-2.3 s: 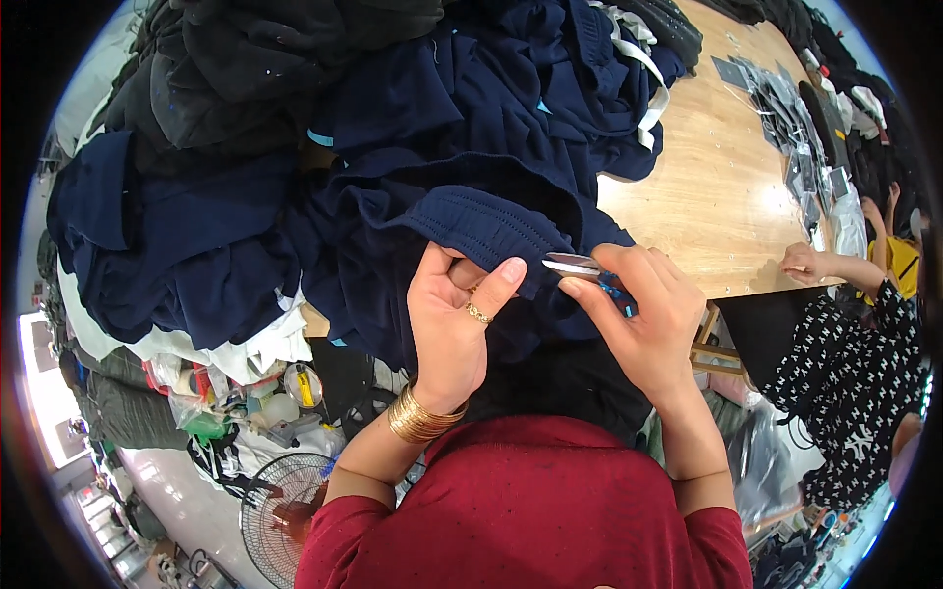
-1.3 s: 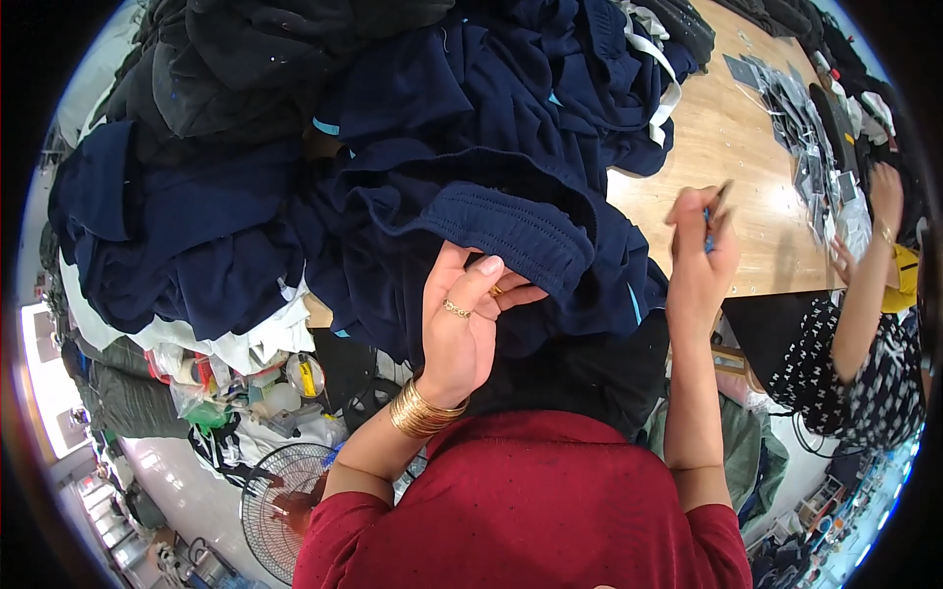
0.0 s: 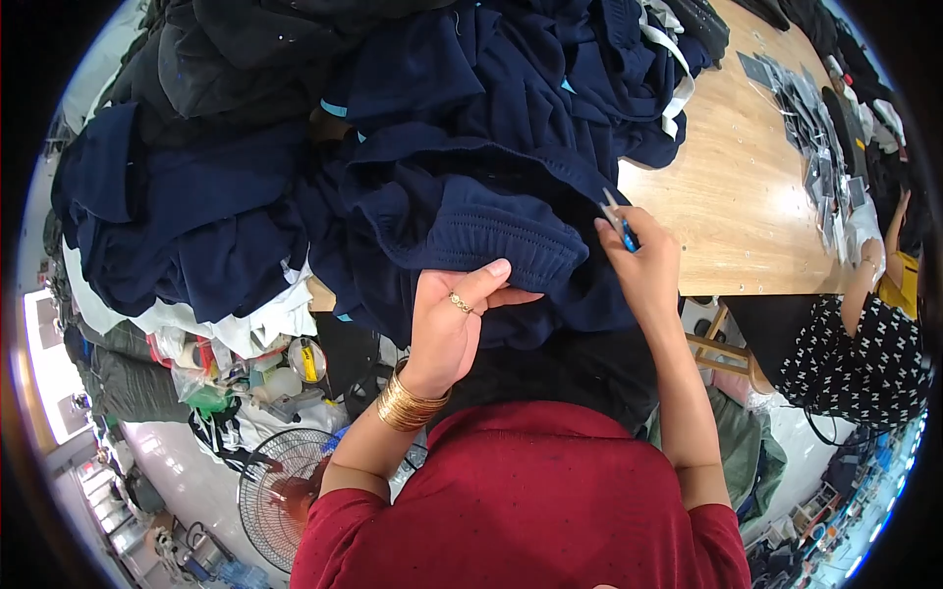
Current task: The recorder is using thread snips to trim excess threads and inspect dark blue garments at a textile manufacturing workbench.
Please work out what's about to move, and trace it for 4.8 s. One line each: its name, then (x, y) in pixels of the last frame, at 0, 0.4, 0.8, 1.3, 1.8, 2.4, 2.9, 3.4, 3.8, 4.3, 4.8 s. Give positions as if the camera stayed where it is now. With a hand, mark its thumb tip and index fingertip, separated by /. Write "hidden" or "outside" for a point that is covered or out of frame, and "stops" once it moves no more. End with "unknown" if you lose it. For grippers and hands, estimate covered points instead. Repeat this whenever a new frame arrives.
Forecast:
navy blue pants with elastic waistband: (486, 233) (488, 230) (490, 232) (487, 229) (485, 228) (483, 231) (484, 234) (484, 233) (501, 231) (507, 230) (496, 247)
blue-handled thread snips: (622, 227) (610, 258) (599, 274) (615, 273) (640, 263) (605, 280) (592, 284) (648, 248) (642, 289) (648, 297) (615, 255)
left hand: (498, 261)/(520, 233) (516, 261)/(520, 236) (522, 259)/(525, 232) (519, 262)/(525, 230) (526, 271)/(526, 237) (532, 284)/(529, 240) (538, 290)/(535, 241) (535, 290)/(520, 233) (552, 294)/(540, 233) (551, 288)/(543, 230) (519, 317)/(512, 263)
right hand: (606, 226)/(613, 214) (579, 270)/(603, 226) (573, 282)/(595, 247) (576, 287)/(603, 239) (599, 245)/(596, 234) (570, 296)/(601, 265) (557, 296)/(592, 273) (619, 266)/(630, 234) (584, 293)/(597, 292) (585, 305)/(607, 302) (583, 273)/(608, 220)

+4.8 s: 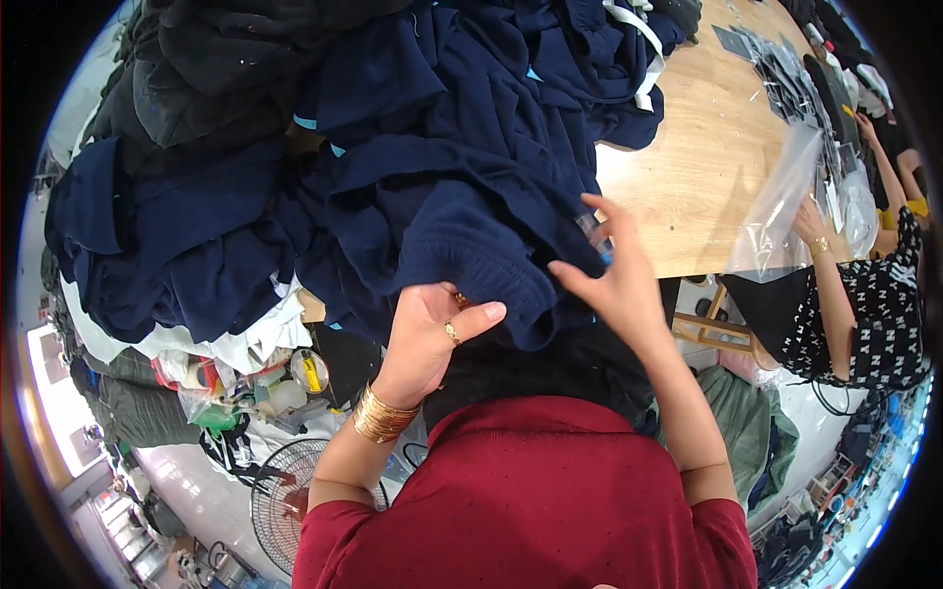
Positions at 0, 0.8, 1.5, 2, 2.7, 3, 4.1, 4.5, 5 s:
navy blue pants with elastic waistband: (471, 243) (529, 268) (578, 240) (582, 229) (587, 234) (588, 239) (599, 223) (560, 251) (567, 278)
blue-handled thread snips: (598, 240) (681, 235) (776, 197) (772, 199) (784, 206) (784, 209) (870, 221) (754, 177) (772, 204)
left hand: (500, 312)/(490, 258) (560, 179)/(551, 205) (582, 90)/(580, 106) (512, 39)/(516, 69) (453, 23)/(456, 53) (469, 40)/(471, 69) (278, 125)/(314, 113) (499, 201)/(535, 109) (582, 241)/(589, 215)
right hand: (566, 262)/(587, 206) (654, 271)/(648, 218) (757, 209)/(747, 186) (753, 227)/(739, 195) (755, 232)/(751, 201) (752, 239)/(740, 204) (855, 208)/(846, 192) (721, 188)/(720, 178) (750, 207)/(737, 205)

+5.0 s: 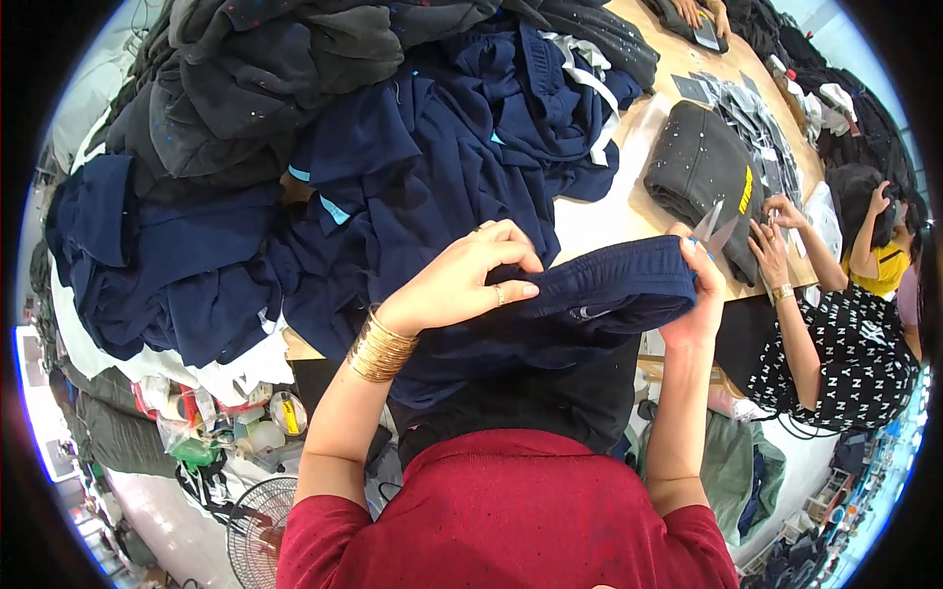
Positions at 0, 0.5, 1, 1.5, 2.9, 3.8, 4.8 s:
navy blue pants with elastic waistband: (523, 317) (528, 320) (502, 327) (504, 332) stops
blue-handled thread snips: (709, 236) (698, 268) (614, 297) (575, 330) (583, 308) stops
left hand: (535, 284)/(541, 262) (519, 299)/(525, 295) (516, 292)/(525, 297) (515, 295)/(524, 298) (510, 287)/(523, 294) (507, 291)/(522, 295) (505, 296)/(518, 294)
right hand: (688, 241)/(676, 242) (663, 273)/(662, 275) (594, 306)/(583, 306) (566, 330)/(555, 354) (562, 322)/(586, 294) (567, 324)/(581, 309) (563, 326)/(586, 306)

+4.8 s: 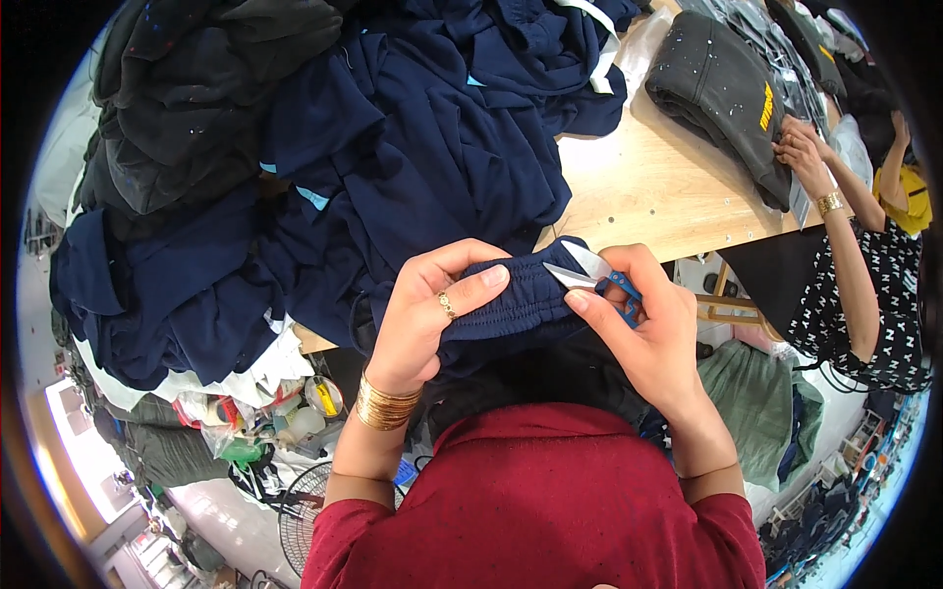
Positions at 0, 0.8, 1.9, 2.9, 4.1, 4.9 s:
blue-handled thread snips: (598, 278) (601, 276) (648, 279) (596, 291) (613, 281) (645, 275)
left hand: (499, 272)/(516, 266) (510, 279)/(521, 271) (512, 275)/(525, 262) (511, 275)/(524, 266) (515, 279)/(526, 272) (523, 274)/(537, 272)
right hand: (575, 298)/(601, 269) (575, 292)/(595, 273) (601, 266)/(615, 251) (572, 304)/(595, 280) (573, 293)/(592, 255) (601, 274)/(606, 247)

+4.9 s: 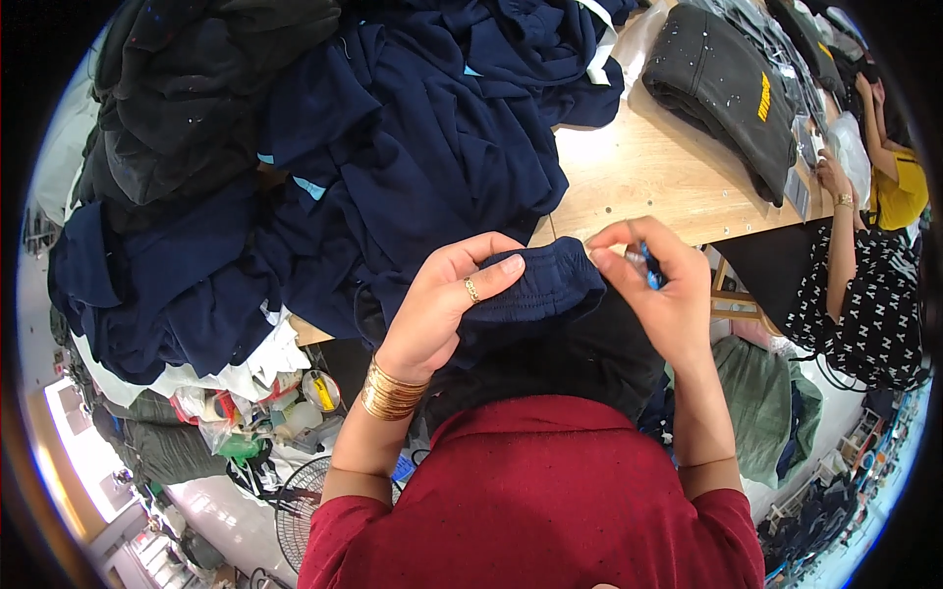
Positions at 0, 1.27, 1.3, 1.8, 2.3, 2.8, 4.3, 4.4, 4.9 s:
blue-handled thread snips: (644, 262) (599, 288) (599, 288) (608, 302) (620, 242) (608, 273) (622, 247) (587, 260) (647, 222)
left hand: (520, 260)/(534, 258) (502, 243)/(518, 245) (501, 243)/(518, 245) (507, 242)/(523, 245) (505, 233)/(520, 232) (505, 236)/(521, 238) (490, 249)/(504, 243) (479, 254)/(490, 248) (466, 262)/(477, 251)
right hand: (599, 260)/(604, 233) (577, 302)/(600, 265) (577, 301)/(600, 264) (558, 287)/(557, 268) (581, 245)/(579, 243) (584, 292)/(609, 259) (568, 260)/(556, 201) (565, 286)/(554, 246) (611, 236)/(601, 242)

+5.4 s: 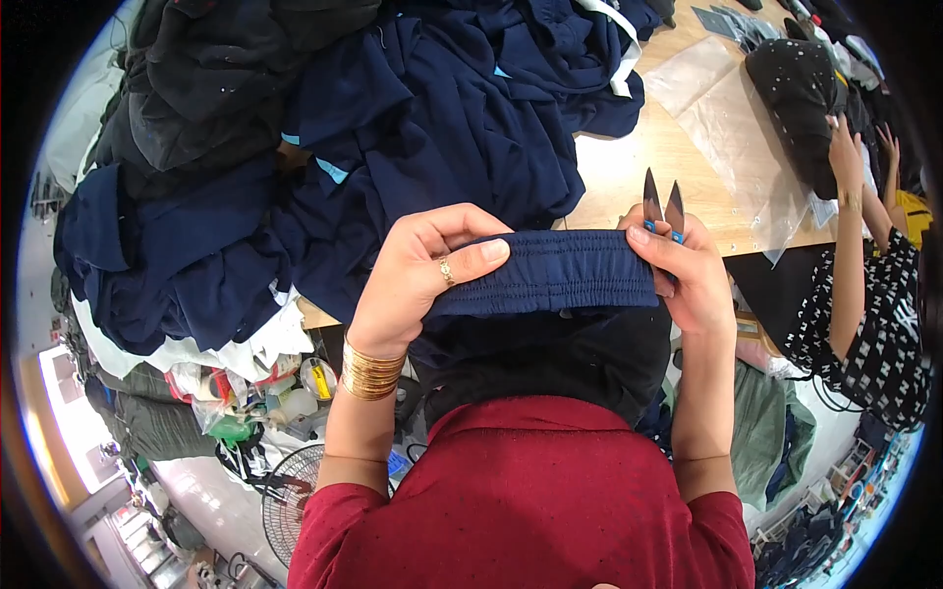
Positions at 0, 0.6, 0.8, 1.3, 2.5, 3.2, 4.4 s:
navy blue pants with elastic waistband: (528, 290) (504, 304) (504, 303) (510, 288) (540, 282) (547, 273) (567, 237)
blue-handled thread snips: (663, 224) (693, 196) (606, 248) (702, 203) (741, 196) (784, 206) (866, 213)
left hand: (501, 247)/(513, 242) (521, 256)/(526, 248) (530, 262)/(527, 223) (452, 298)/(456, 272) (489, 269)/(501, 243) (417, 225)/(442, 217) (275, 179)/(303, 159)
right hand: (622, 234)/(614, 236) (623, 209)/(622, 198) (567, 258)/(568, 248) (659, 214)/(658, 204) (675, 212)/(675, 205) (747, 185)/(737, 172) (846, 193)/(834, 177)

